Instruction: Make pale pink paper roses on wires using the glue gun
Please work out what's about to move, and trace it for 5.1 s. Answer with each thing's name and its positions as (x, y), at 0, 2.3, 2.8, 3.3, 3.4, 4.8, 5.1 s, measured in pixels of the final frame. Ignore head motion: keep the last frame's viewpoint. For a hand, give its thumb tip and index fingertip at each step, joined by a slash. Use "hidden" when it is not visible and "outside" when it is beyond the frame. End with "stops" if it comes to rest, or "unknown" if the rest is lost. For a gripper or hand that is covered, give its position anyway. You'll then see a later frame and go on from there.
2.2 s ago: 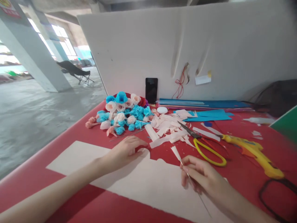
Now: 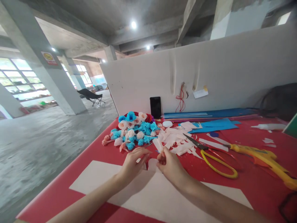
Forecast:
pale pink paper rosebud on wire: (160, 145) (198, 143) (196, 146) (200, 148) (203, 147) (212, 165) (212, 161)
pale pink paper petal: (151, 167) (184, 170) (182, 173) (181, 177) (183, 176) (204, 157) (206, 158)
right hand: (153, 156)/(156, 157) (189, 164)/(203, 161) (187, 167)/(200, 164) (187, 170)/(204, 170) (188, 171)/(204, 171) unknown

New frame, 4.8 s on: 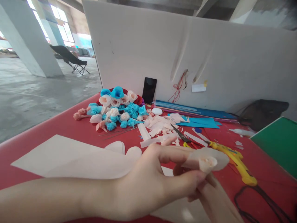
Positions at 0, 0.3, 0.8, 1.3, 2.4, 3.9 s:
pale pink paper rosebud on wire: (207, 165) (202, 158) (191, 142) (190, 141) (206, 150) (191, 147)
pale pink paper petal: (209, 157) (204, 156) (192, 143) (190, 140) (200, 149) (200, 148)
left hand: (204, 176)/(210, 193) (208, 169)/(201, 189) (196, 149)/(192, 169) (194, 145)/(193, 170) (191, 147)/(199, 159) (198, 158)/(199, 169)

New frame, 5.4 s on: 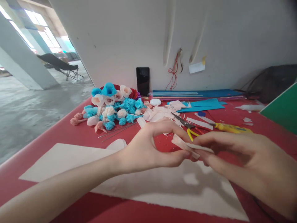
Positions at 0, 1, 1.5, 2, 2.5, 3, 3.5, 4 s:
pale pink paper rosebud on wire: (185, 147) (185, 151) (185, 154) (188, 158) hidden hidden hidden (185, 151)
pale pink paper petal: (197, 147) (197, 144) (204, 147) (203, 157) (203, 158) (201, 153) (201, 155) (200, 151)
left hand: (185, 154)/(190, 150) (186, 161)/(206, 138) (189, 168)/(211, 148) (190, 163)/(189, 174) (187, 161)/(191, 172) (183, 160)/(188, 169) (185, 158)/(186, 169) (186, 154)/(186, 162)
right hand: (195, 150)/(187, 155) (191, 155)/(194, 171) (192, 164)/(187, 166) (195, 171)/(198, 176) (199, 171)/(199, 180) (192, 169)/(195, 178) (189, 168)/(187, 171) (191, 164)/(190, 170)

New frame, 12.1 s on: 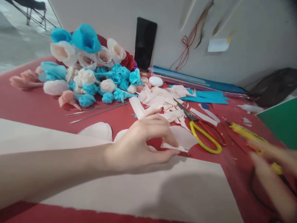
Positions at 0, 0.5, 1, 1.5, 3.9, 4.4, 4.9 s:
left hand: (176, 151)/(172, 152) (180, 153)/(169, 152) (180, 153)/(173, 152) (178, 152)/(174, 153) (180, 153)/(176, 151) (177, 152)/(175, 149) (180, 152)/(176, 148)

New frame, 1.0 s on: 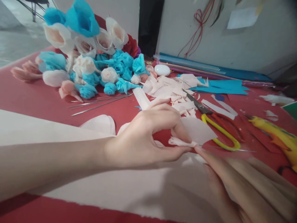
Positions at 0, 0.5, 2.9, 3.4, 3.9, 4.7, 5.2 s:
pale pink paper petal: (198, 131) (199, 132) (202, 135) (201, 134) (202, 133) (202, 137) (203, 138)
left hand: (194, 150)/(185, 149) (191, 149)/(187, 150) (193, 151)/(189, 148) (189, 149)/(187, 145) (194, 149)/(188, 144) (197, 152)/(189, 148) (199, 155)/(188, 147)

